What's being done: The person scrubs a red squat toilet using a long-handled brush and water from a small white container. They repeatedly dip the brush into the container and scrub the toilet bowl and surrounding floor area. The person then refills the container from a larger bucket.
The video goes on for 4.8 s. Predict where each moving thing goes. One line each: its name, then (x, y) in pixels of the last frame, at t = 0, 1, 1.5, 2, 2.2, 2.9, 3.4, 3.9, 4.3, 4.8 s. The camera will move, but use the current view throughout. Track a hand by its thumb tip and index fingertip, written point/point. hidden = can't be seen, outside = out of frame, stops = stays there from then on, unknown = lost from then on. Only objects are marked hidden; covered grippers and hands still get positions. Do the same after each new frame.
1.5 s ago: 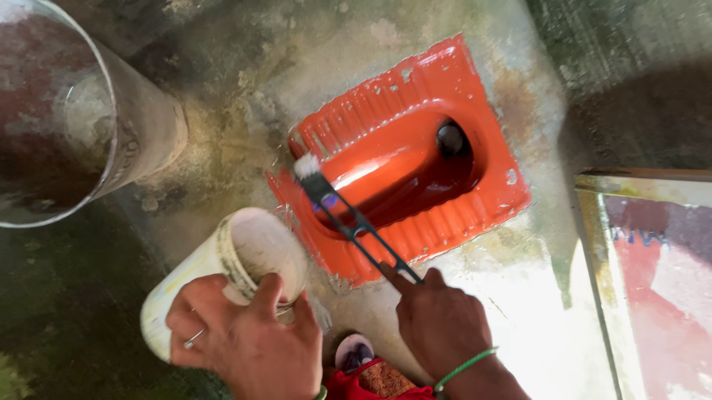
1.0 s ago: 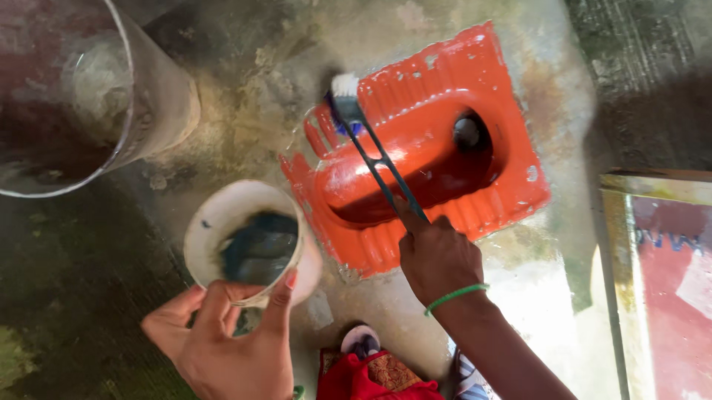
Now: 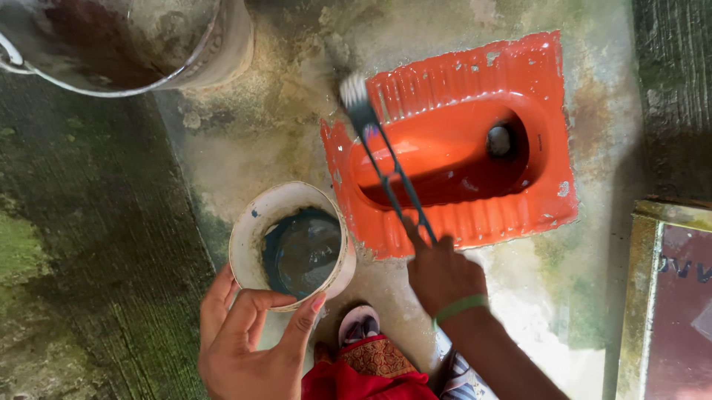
long-handled toilet brush: (387, 164) (393, 158) (441, 136) (481, 132) (479, 90) (524, 124) (548, 101) (563, 106) (572, 94) (573, 130)
small white plastic container: (291, 247) (293, 265) (300, 262) (304, 259) (309, 255) (334, 250) (337, 245) (345, 240) (352, 231) (363, 233)
left hand: (316, 301)/(300, 298) (320, 320)/(295, 319) (322, 317)/(297, 320) (326, 313)/(302, 308) (330, 315)/(308, 312) (349, 310)/(327, 305) (351, 311)/(334, 303) (352, 304)/(334, 293) (365, 297)/(344, 290) (373, 295)/(351, 288)
right hand: (416, 261)/(410, 213) (438, 249)/(421, 202) (463, 228)/(462, 181) (493, 220)/(493, 177) (490, 190)/(490, 143) (524, 230)/(527, 183) (552, 199)/(552, 160) (554, 209)/(562, 170) (571, 196)/(570, 163) (572, 233)/(572, 195)

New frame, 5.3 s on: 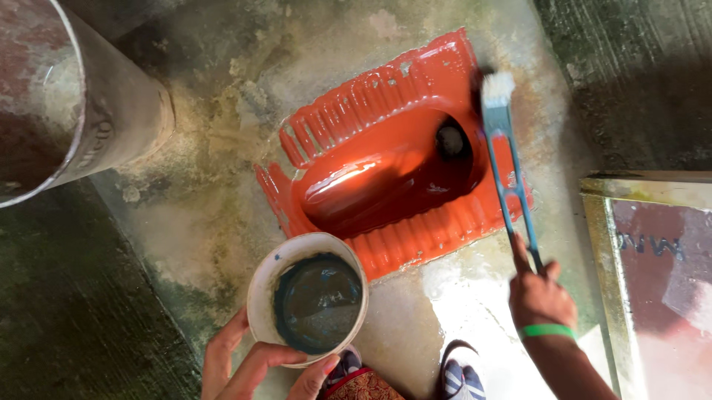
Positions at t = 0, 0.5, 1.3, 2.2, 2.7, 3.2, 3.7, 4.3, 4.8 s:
long-handled toilet brush: (508, 173) (514, 195) (508, 184) (506, 187) (458, 213) (426, 197) (442, 186) (422, 182) (429, 190)
small white plastic container: (308, 299) (320, 299) (327, 299) (339, 300) (328, 315) (302, 318) (291, 312) (279, 317) (273, 321)
left hand: (325, 360)/(304, 356) (336, 368)/(314, 361) (347, 367)/(325, 358) (358, 369)/(337, 360) (350, 381)/(328, 372) (330, 386)/(306, 385) (318, 373)/(297, 374) (312, 379)/(290, 382) (301, 388)/(281, 384)
right hand: (519, 279)/(521, 235) (529, 302)/(527, 257) (535, 294)/(530, 249) (549, 304)/(534, 259) (495, 288)/(476, 252) (422, 265)/(429, 236) (425, 241)/(432, 221) (414, 242)/(419, 225) (425, 245)/(430, 226)

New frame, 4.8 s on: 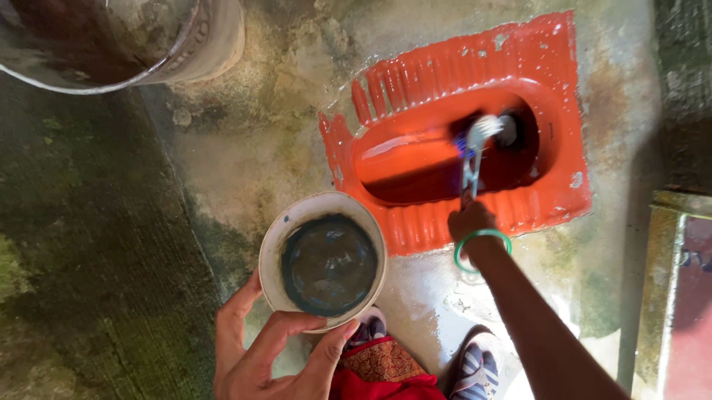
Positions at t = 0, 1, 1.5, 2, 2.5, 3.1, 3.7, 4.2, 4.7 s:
long-handled toilet brush: (473, 162) (485, 165) (458, 152) (465, 157) (478, 170) (459, 183) (506, 187) (596, 161) (458, 186)
small white plastic container: (323, 261) (331, 259) (333, 257) (332, 256) (332, 256) (333, 256) (325, 256) (361, 241) (369, 244)
left hand: (347, 332)/(326, 325) (355, 329)/(333, 323) (359, 327)/(338, 322) (360, 325)/(338, 320) (360, 323)/(339, 315) (358, 324)/(335, 317) (351, 323)/(326, 316) (385, 313)/(365, 309) (390, 323)/(370, 306)
right hand: (457, 217)/(463, 200) (456, 220)/(472, 191) (429, 212)/(447, 188) (437, 209)/(450, 192) (452, 228)/(466, 202) (448, 242)/(463, 209) (498, 270)/(515, 239) (583, 254)/(592, 221) (504, 278)/(495, 238)

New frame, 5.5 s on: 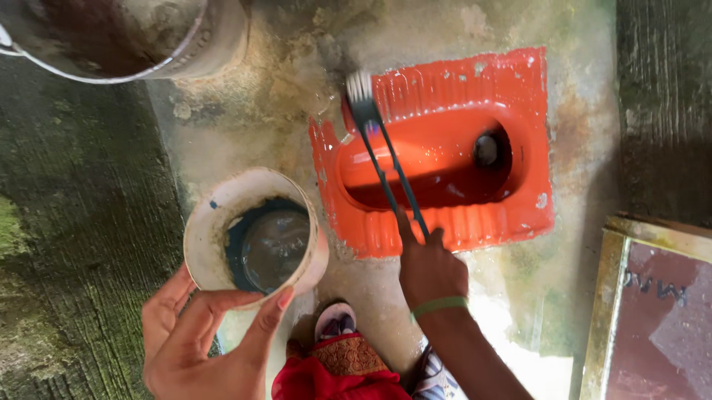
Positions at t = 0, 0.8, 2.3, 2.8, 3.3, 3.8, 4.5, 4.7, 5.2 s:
long-handled toilet brush: (386, 159) (384, 135) (390, 149) (379, 158) (381, 163) (385, 159) (409, 153) (406, 132) (405, 115)
small white plastic container: (256, 240) (264, 271) (255, 283) (250, 282) (256, 278) (261, 281) stops
left hand: (286, 299)/(264, 289) (286, 332)/(264, 333) (279, 343)/(256, 338) (276, 344)/(253, 339) (276, 342)/(255, 339) (281, 343)/(260, 339) (284, 341)/(262, 337) stops
right hand: (415, 253)/(405, 208) (412, 223)/(407, 186) (412, 234)/(411, 196) (408, 242)/(406, 203) (404, 246)/(403, 209) (414, 239)/(410, 201) (432, 236)/(429, 198) (428, 217)/(428, 181) (427, 202)/(425, 167)

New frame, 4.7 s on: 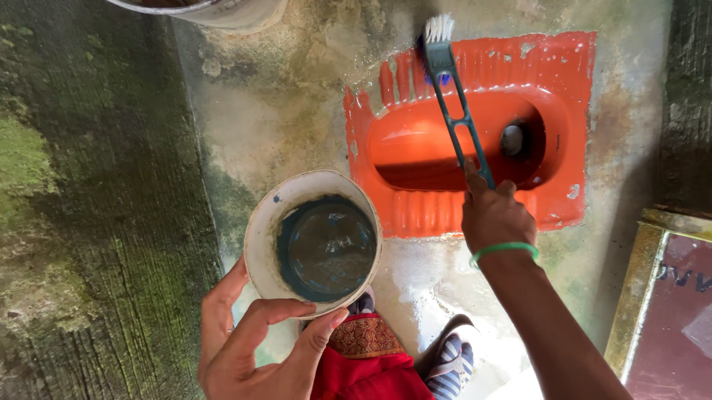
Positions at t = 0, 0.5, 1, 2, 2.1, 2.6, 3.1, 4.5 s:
long-handled toilet brush: (455, 109) (458, 89) (447, 97) (423, 117) (427, 148) (427, 166) (434, 162) (439, 128)
small white plastic container: (313, 244) (315, 248) (317, 247) (317, 245) (319, 245) (319, 246) (320, 244) (330, 245)
left hand: (336, 317)/(312, 309) (337, 320)/(313, 312) (338, 320)/(315, 313) (340, 317)/(317, 309) (342, 317)/(319, 309) (341, 314)/(317, 305) (341, 315)/(320, 307) (351, 317)/(328, 308)
right hand: (468, 201)/(470, 164) (469, 185)/(470, 148) (460, 196)/(462, 156) (451, 219)/(444, 173) (457, 247)/(448, 198) (454, 266)/(448, 217) (463, 264)/(456, 214) (461, 229)/(457, 182)

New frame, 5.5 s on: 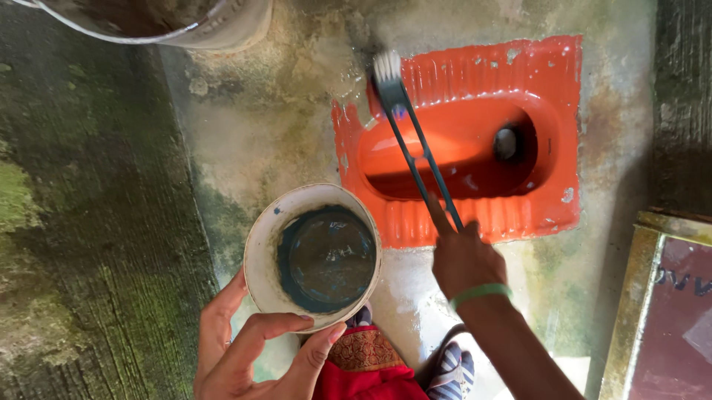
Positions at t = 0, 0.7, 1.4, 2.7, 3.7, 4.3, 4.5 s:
long-handled toilet brush: (415, 144) (394, 168) (416, 111) (463, 147) (402, 177) (398, 159) (388, 157)
right hand: (440, 243)/(434, 197) (437, 264)/(421, 210) (447, 211)/(442, 165) (476, 247)/(476, 195) (441, 284)/(427, 224) (437, 266)/(421, 211) (431, 268)/(415, 214)

